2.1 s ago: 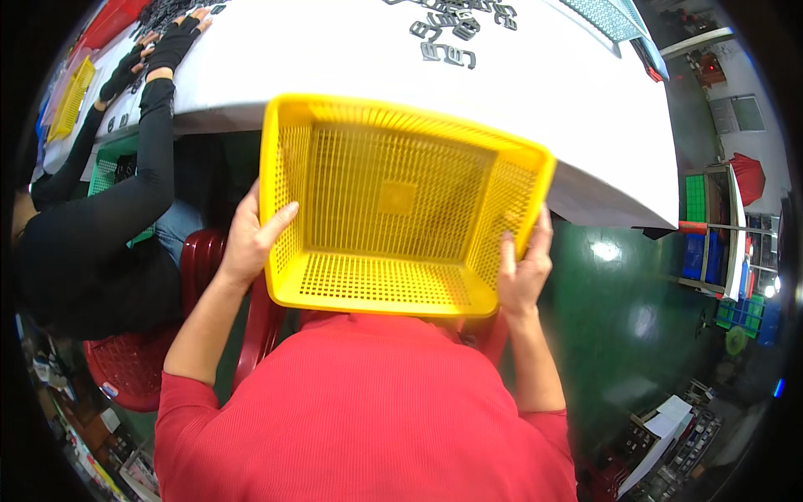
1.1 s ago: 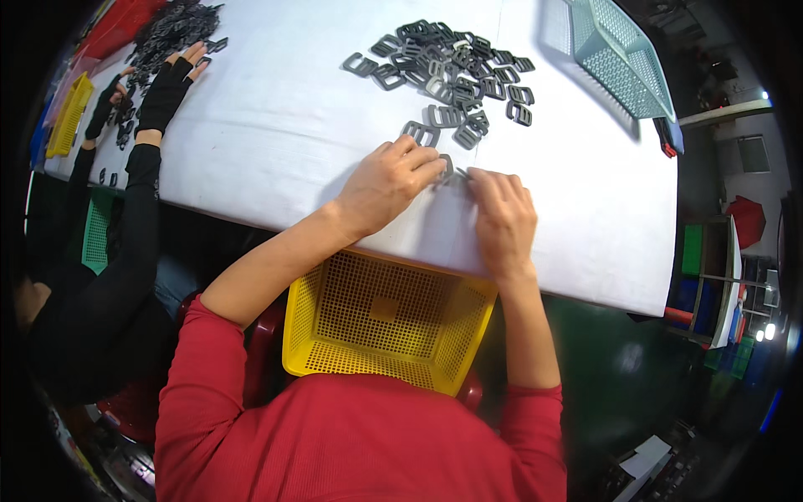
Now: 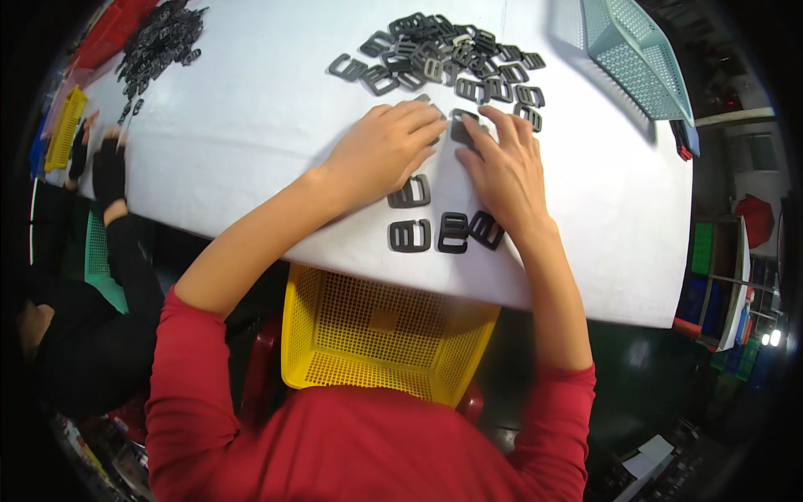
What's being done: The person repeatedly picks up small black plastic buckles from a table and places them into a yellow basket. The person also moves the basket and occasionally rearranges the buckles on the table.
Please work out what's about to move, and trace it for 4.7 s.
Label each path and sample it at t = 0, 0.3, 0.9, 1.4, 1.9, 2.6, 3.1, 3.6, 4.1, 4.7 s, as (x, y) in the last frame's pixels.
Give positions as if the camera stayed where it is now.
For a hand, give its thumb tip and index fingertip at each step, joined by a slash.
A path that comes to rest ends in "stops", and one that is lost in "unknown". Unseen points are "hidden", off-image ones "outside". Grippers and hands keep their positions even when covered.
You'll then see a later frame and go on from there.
black plastic buckle: (429, 115) (410, 156) (396, 185) (396, 185) (396, 185) hidden hidden hidden hidden hidden
black plastic buckle: (464, 125) (471, 151) (471, 151) (471, 151) (471, 151) hidden hidden hidden hidden hidden
black plastic buckle: hidden hidden hidden hidden hidden hidden hidden (405, 119) (410, 132) (404, 153)
left hand: (431, 150)/(449, 119) (397, 177)/(411, 149) (403, 135)/(409, 115) (400, 170)/(414, 132) (391, 138)/(403, 116) (399, 57)/(402, 43) (427, 170)/(447, 155) (451, 170)/(468, 149) (404, 137)/(413, 116) (425, 92)/(425, 75)
right hand: (466, 149)/(471, 115) (503, 181)/(501, 164) (490, 106)/(478, 86) (482, 182)/(479, 154) (492, 175)/(489, 138) (393, 344)/(383, 317) (508, 198)/(503, 182) (496, 168)/(496, 156) (513, 176)/(518, 156) (458, 95)/(450, 78)

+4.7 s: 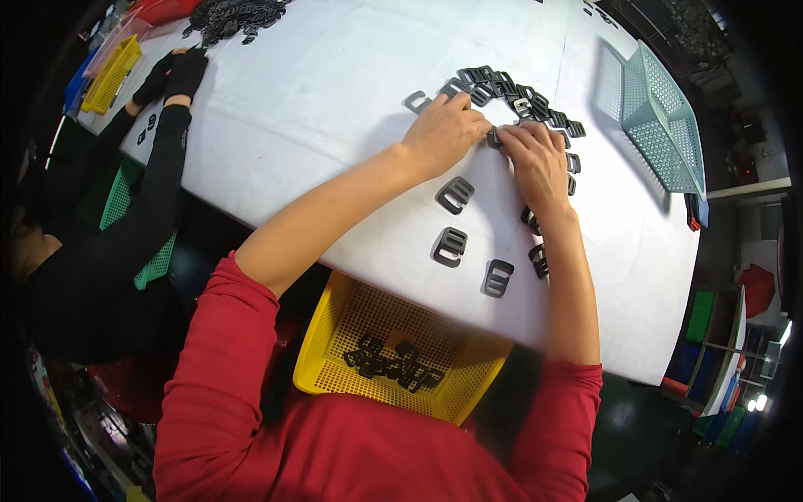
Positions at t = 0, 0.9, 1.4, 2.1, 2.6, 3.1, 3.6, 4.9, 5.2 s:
black plastic buckle: (455, 195) (455, 195) (455, 195) (455, 195) (457, 231) hidden hidden hidden hidden
left hand: (479, 141)/(481, 125) (424, 114)/(417, 119) (411, 108)/(413, 102) (464, 152)/(478, 127) (457, 219)/(477, 158) (495, 219)/(508, 202) (474, 351)/(485, 347) (457, 189)/(463, 170) (462, 155)/(467, 139)
right hand: (507, 148)/(502, 131) (453, 94)/(457, 78) (504, 167)/(506, 146) (501, 269)/(512, 244) (537, 249)/(542, 236) (535, 250)/(542, 223) (558, 118)/(566, 109) (495, 216)/(502, 196) (511, 225)/(511, 215)

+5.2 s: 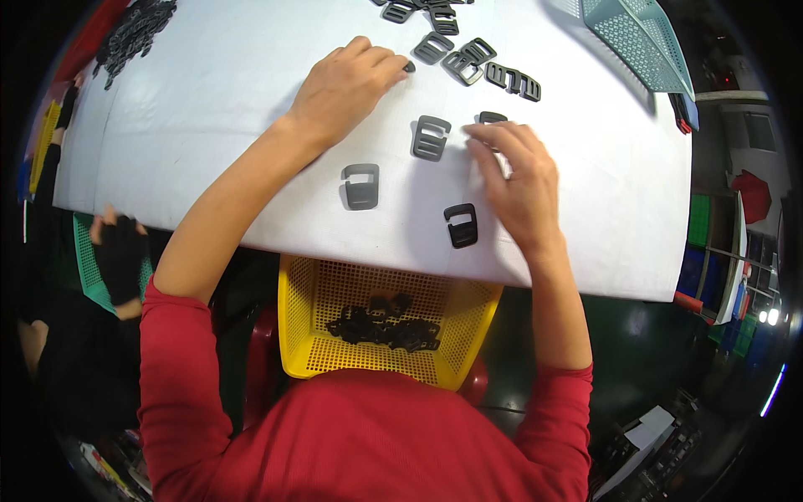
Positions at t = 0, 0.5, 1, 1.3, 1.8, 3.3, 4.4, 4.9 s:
black plastic buckle: (492, 123) (487, 178) (487, 178) (487, 178) (487, 178) hidden hidden hidden
black plastic buckle: (502, 77) (502, 77) (507, 118) (517, 152) (517, 152) hidden hidden hidden
left hand: (396, 83)/(397, 64) (425, 61)/(434, 42) (422, 53)/(427, 41) (434, 152)/(442, 129) (422, 47)/(424, 37) (379, 12)/outside unknown
right hand: (471, 151)/(468, 139) (510, 119)/(509, 98) (519, 100)/(510, 96) (533, 102)/(532, 83) (474, 84)/(478, 51) (546, 108)/(553, 89) (571, 166)/(573, 169) (586, 185)/(588, 186)

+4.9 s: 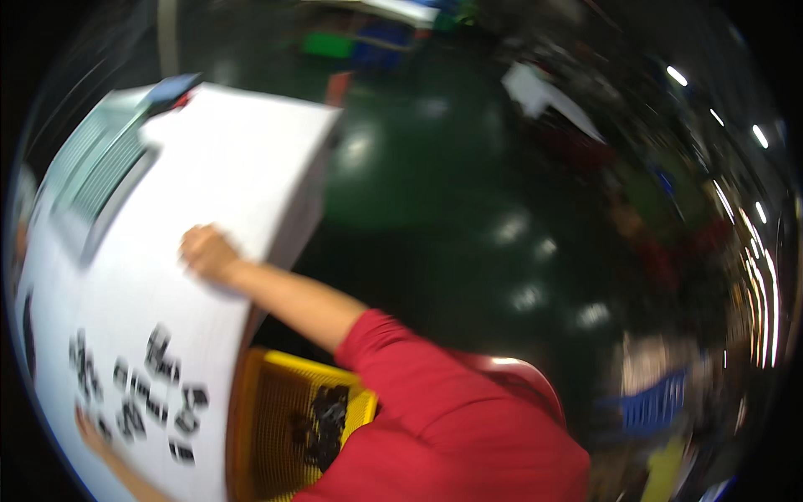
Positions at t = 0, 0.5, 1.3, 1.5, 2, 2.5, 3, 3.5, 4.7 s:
left hand: (79, 401)/(75, 391) (121, 461)/(102, 430) (103, 430)/(94, 415) (94, 392)/(84, 383) (80, 398)/(81, 398) (98, 375)/(87, 363) (74, 406)/(73, 397) (72, 412)/(72, 402) (219, 445)/(204, 433)
right hand: (195, 252)/(198, 249) (105, 311)/(100, 311) (99, 339)/(96, 357) (90, 337)/(85, 345) (79, 339)/(77, 338) (85, 337)/(76, 327) (132, 381)/(118, 377) (151, 366)/(128, 362) (219, 431)/(216, 433)

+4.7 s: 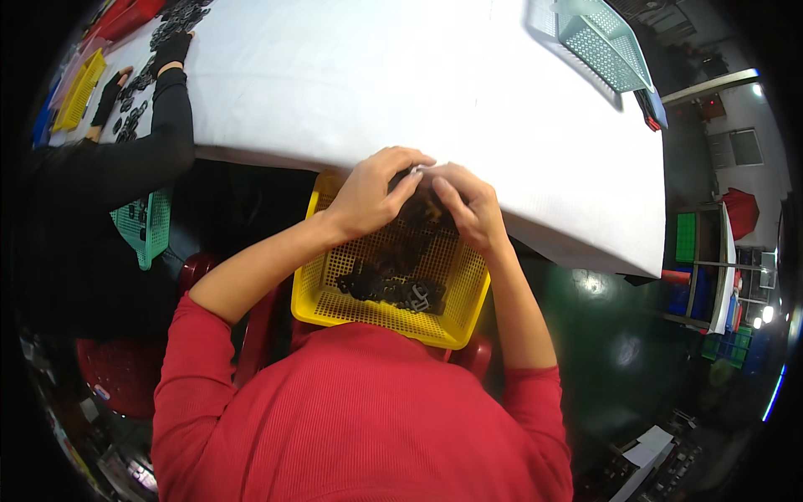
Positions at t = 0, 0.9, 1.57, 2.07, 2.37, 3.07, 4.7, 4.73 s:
yellow plastic basket: (393, 261) (405, 205) hidden hidden hidden (549, 43) (542, 95) (542, 95)
left hand: (414, 176)/(426, 161) (287, 229)/(303, 188) (371, 5)/(379, 6) (367, 25)/(379, 21) outside outside outside outside
right hand: (436, 182)/(426, 175) (551, 299)/(521, 259) unknown

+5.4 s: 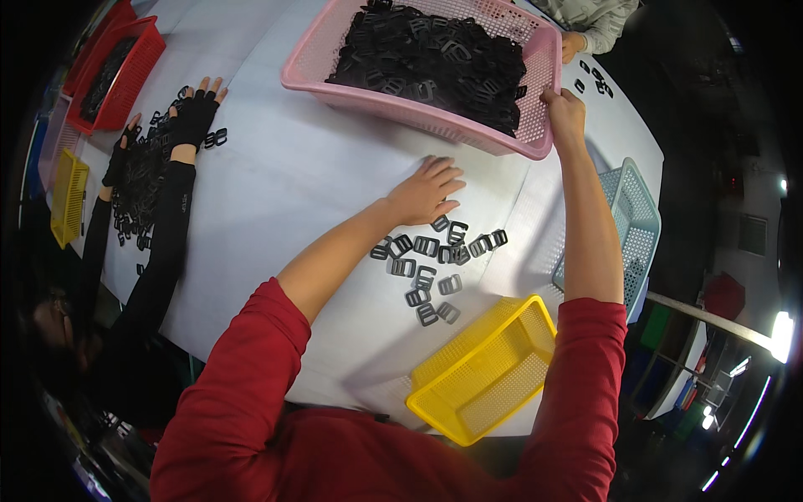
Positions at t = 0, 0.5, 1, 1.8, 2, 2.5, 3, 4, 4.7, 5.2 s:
yellow plastic basket: (484, 369) (484, 369) (484, 364) (366, 408) (361, 402) (363, 396) (360, 402) (366, 403) stops
large pink basket of buckles: (427, 69) (485, 125) stops
left hand: (453, 205)/(460, 184) (445, 227)/(457, 217) (460, 291)/(473, 275) (327, 328)/(336, 316) (341, 335)/(350, 325) (429, 173)/(430, 146) (449, 298)/(458, 281) (393, 372)/(406, 360) (386, 331)/(399, 323) (331, 352)/(330, 339)
right hand: (542, 93)/(541, 94) (600, 210)/(597, 205) (548, 349)/(559, 332) (407, 444)/(411, 437) (409, 436)/(412, 428) (397, 430)/(408, 414) (403, 426)/(412, 414) (424, 368)/(426, 362) (425, 346)/(428, 338) (468, 328)/(470, 317)

